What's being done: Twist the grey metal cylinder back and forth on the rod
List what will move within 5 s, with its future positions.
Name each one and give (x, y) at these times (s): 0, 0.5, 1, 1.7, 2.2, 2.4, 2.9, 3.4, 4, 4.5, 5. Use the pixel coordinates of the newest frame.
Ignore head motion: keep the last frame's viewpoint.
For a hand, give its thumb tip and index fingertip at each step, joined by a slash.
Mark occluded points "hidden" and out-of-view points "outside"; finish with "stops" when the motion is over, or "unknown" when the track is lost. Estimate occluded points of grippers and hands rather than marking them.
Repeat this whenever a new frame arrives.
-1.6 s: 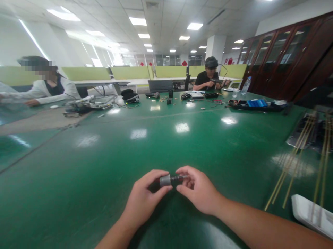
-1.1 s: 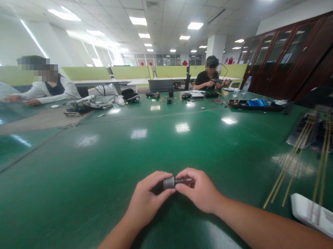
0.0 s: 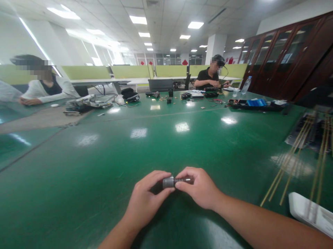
grey metal cylinder with rod: (172, 182) (171, 182) (171, 181) (169, 180) (169, 179) (168, 179) (168, 179) (168, 178) (167, 178) stops
left hand: (172, 187)/(172, 177) (172, 187)/(172, 177) (171, 186)/(171, 176) (170, 185)/(169, 176) (169, 185)/(168, 175) (169, 184)/(168, 175) (168, 184)/(167, 174) (168, 183)/(167, 174) (167, 183)/(165, 173) stops
right hand: (177, 184)/(176, 183) (176, 184)/(175, 182) (177, 183)/(176, 182) (177, 182)/(177, 183) (178, 180)/(177, 181) (178, 180)/(178, 180) (179, 179)/(178, 178) (180, 178)/(179, 178) (180, 177)/(180, 177) stops

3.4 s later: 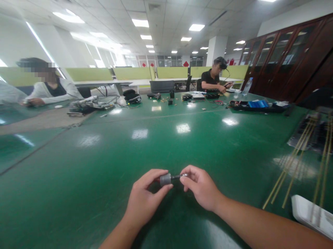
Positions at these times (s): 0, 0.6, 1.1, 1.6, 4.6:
right hand: (181, 179)/(180, 179) (181, 178)/(181, 178) (182, 177)/(181, 177) (182, 176)/(181, 177) (187, 198)/(175, 208)

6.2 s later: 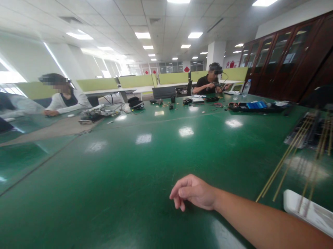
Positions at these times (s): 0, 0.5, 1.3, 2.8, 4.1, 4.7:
right hand: (178, 193)/(171, 200) (178, 180)/(178, 178) (177, 189)/(173, 177) (176, 185)/(174, 183) (177, 181)/(175, 180) (177, 179)/(175, 179)

